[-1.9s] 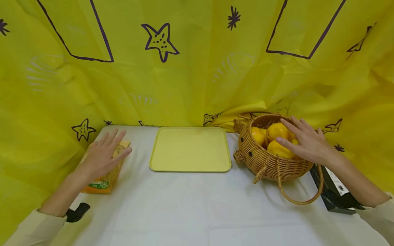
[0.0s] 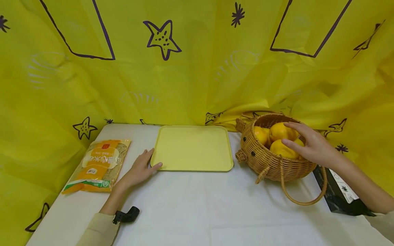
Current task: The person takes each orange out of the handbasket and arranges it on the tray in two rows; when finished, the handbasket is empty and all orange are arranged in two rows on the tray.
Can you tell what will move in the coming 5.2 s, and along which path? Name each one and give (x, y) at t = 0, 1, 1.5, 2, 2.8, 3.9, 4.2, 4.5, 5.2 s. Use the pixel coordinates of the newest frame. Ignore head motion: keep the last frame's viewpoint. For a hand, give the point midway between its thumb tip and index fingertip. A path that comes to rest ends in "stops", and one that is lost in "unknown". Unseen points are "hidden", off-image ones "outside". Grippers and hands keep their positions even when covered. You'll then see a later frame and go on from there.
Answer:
orange: (283, 133) (283, 133) (283, 133) (283, 133) (283, 131) (271, 108) (254, 109) (224, 120) (184, 125)
right hand: (287, 132) (293, 120) (283, 116) (283, 122) (281, 126) (274, 101) (259, 102) (228, 113) (187, 118)

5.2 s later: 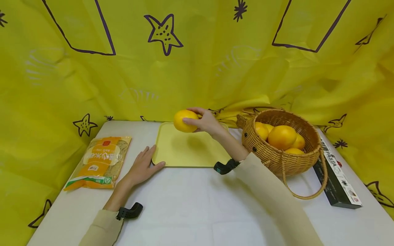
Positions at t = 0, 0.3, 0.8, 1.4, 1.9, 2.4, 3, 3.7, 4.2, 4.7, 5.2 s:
orange: (186, 121) (180, 121) (179, 122) (178, 122) (179, 123) (175, 124) (167, 124) (164, 123) (164, 122) (166, 122) (168, 122)
right hand: (188, 115) (181, 114) (178, 116) (178, 115) (177, 114) (174, 118) (167, 121) (164, 120) (164, 119) (165, 119) (168, 119)

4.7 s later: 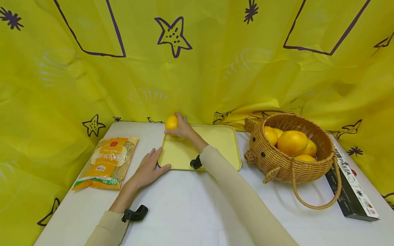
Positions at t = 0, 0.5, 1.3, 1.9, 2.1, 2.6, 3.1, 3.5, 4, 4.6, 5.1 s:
right hand: (172, 121) (175, 121) (240, 170) (273, 154) (280, 139) (301, 93) (289, 111) (292, 115) (292, 126) (293, 135) (292, 136)

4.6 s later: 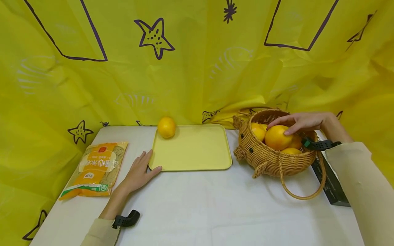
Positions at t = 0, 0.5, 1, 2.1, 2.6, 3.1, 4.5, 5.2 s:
orange: (278, 137) (279, 137) (281, 104) (227, 113) (225, 117) (222, 118) (188, 126) (181, 126)
right hand: (279, 131) (279, 131) (286, 97) (235, 110) (234, 111) (232, 114) (191, 120) (184, 122)

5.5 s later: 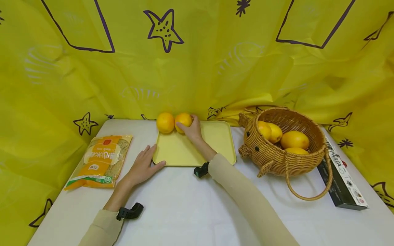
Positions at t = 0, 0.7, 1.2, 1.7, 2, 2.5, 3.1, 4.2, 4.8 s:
right hand: (187, 119) (187, 119) (187, 120) (190, 122) (193, 134) (251, 158) (275, 136) (281, 105) (268, 122)

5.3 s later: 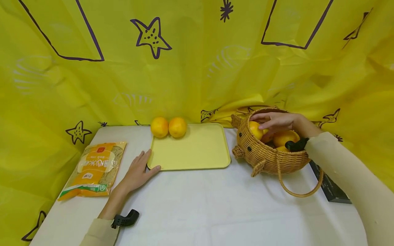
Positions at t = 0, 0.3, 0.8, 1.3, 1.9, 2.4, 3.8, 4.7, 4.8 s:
orange: (255, 130) (255, 130) (255, 130) (256, 130) (267, 121) (250, 109) (214, 122) stops
right hand: (257, 125) (257, 126) (257, 127) (257, 126) (272, 115) (260, 104) (222, 119) stops

